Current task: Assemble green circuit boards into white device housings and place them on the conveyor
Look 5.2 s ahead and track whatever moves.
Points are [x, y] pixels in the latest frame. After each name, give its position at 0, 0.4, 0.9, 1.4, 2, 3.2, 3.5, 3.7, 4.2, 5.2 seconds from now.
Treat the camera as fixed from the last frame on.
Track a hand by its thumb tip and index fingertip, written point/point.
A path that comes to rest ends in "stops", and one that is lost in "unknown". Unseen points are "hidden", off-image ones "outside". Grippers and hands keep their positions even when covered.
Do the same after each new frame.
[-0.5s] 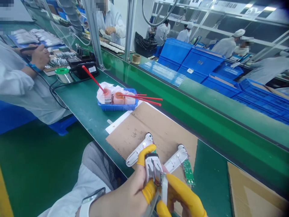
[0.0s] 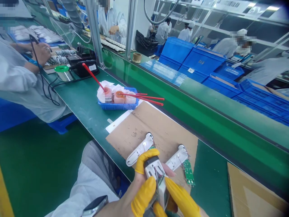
white housing with green circuit board: [156, 182] [152, 179] [155, 184] [156, 187] [158, 189] [156, 193] [156, 193] [158, 192] [153, 191] [150, 170]
left hand: [149, 175]/[165, 169] [141, 163]/[152, 152] [156, 158]/[172, 154] [159, 158]/[171, 157] [163, 159]/[167, 160] [156, 153]/[166, 157] [164, 159]/[160, 157] [167, 156]/[163, 162] [164, 156]/[163, 163] [161, 172]/[156, 166]

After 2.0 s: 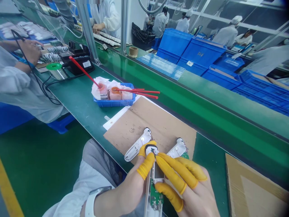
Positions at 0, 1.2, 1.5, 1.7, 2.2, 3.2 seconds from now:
white housing with green circuit board: [154, 183] [153, 186] [153, 186] [155, 185] [151, 184] [146, 164]
left hand: [158, 152]/[163, 154] [152, 147]/[162, 151] [159, 153]/[157, 152] [162, 150]/[160, 156] [160, 150]/[160, 157] [157, 166]/[153, 160]
right hand: [164, 189]/[159, 167] [159, 179]/[158, 164] [159, 172]/[159, 164] [171, 179]/[166, 166] [164, 208]/[144, 203] [151, 174]/[138, 154]

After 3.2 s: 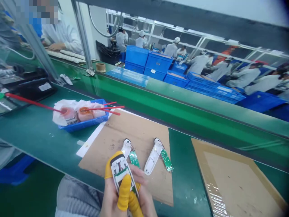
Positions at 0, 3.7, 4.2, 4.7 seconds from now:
white housing with green circuit board: [124, 181] [187, 132] stops
white housing with green circuit board: [126, 149] [143, 174] stops
left hand: [134, 178]/[132, 173] [149, 199]/[145, 168] [136, 183]/[147, 170] [133, 179]/[142, 163]
right hand: [131, 188]/[118, 172] [153, 185]/[149, 164] unknown

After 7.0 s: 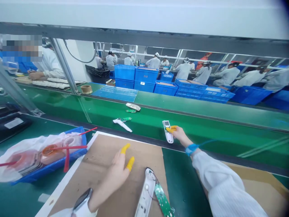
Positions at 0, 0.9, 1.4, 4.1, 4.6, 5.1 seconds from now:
white housing with green circuit board: [168, 131] [185, 133] stops
white housing with green circuit board: [146, 193] [146, 193] [146, 193] outside outside outside
white housing with green circuit board: [123, 125] [110, 159] [86, 172] stops
white housing with green circuit board: [133, 107] [140, 108] [126, 152] stops
left hand: [130, 158]/[129, 148] [106, 170]/[112, 160] [133, 200]/[134, 189] outside outside outside
right hand: [165, 129]/[166, 130] [142, 115]/[144, 112] [142, 150]/[136, 141] unknown

